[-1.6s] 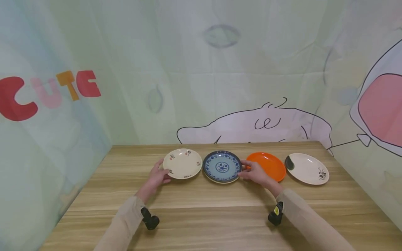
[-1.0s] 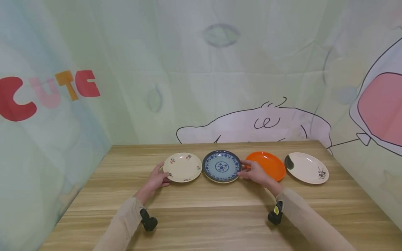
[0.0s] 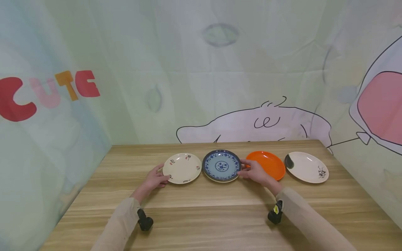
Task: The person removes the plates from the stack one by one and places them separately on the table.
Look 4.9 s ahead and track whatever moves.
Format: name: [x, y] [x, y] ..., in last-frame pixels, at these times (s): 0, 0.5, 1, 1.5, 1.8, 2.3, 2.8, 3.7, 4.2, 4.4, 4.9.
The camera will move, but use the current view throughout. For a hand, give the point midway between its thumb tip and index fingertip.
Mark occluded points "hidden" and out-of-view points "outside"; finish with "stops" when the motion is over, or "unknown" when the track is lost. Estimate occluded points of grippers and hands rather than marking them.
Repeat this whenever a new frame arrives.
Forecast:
left hand: [160, 170] [159, 172] [160, 170] [174, 164] [187, 163] [195, 163] [196, 163] [200, 163] [199, 163] stops

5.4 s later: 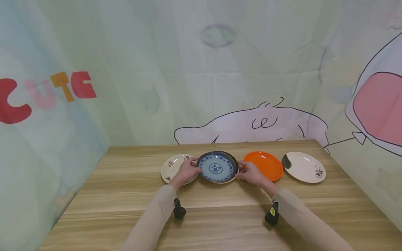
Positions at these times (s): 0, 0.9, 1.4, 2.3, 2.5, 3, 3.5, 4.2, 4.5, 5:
blue patterned plate: [217, 167] [215, 169] [215, 168] [202, 163] [194, 161] [180, 164] [169, 163] [157, 165] [151, 168] [141, 171]
left hand: [193, 164] [191, 164] [192, 163] [177, 159] [170, 159] [156, 162] [145, 162] [132, 166] [126, 169] [116, 174]

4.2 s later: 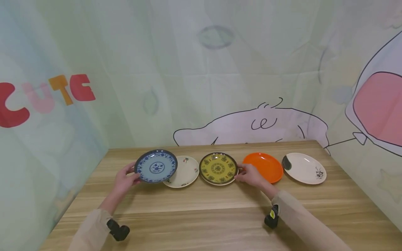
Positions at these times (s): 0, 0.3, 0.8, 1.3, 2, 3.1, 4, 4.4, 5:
blue patterned plate: [156, 167] [150, 170] [140, 173] stops
left hand: [131, 168] [125, 171] [115, 176] [113, 179] [116, 179] [116, 181] [121, 173] [145, 165] [175, 162]

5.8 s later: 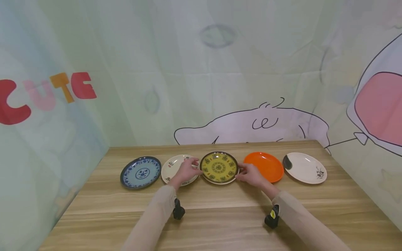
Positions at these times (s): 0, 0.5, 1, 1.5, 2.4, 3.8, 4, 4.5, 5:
yellow patterned plate: [219, 167] [219, 167] [219, 167] [218, 167] [218, 167] [214, 170] [213, 170] [210, 172] [207, 176]
left hand: [194, 165] [196, 165] [196, 165] [196, 165] [196, 164] [192, 167] [191, 167] [186, 168] [182, 174]

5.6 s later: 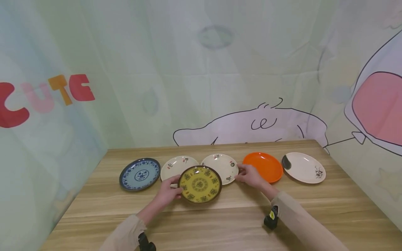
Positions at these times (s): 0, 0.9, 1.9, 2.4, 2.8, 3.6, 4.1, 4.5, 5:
yellow patterned plate: [200, 184] [197, 200] [174, 208] [174, 212] stops
left hand: [176, 182] [171, 191] [152, 196] stops

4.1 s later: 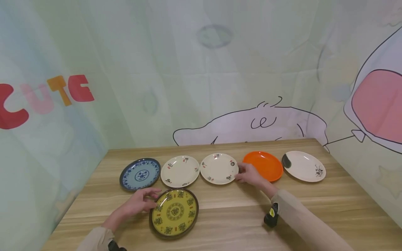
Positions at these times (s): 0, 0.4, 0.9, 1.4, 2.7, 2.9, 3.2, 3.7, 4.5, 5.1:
cream floral plate: [219, 169] [219, 168] [219, 168] [220, 169] [240, 173] [243, 174] [250, 179] [261, 188] [273, 204] [276, 206]
right hand: [226, 170] [225, 169] [226, 168] [229, 167] [250, 171] [254, 174] [261, 178] [272, 186] [283, 198] [285, 199]

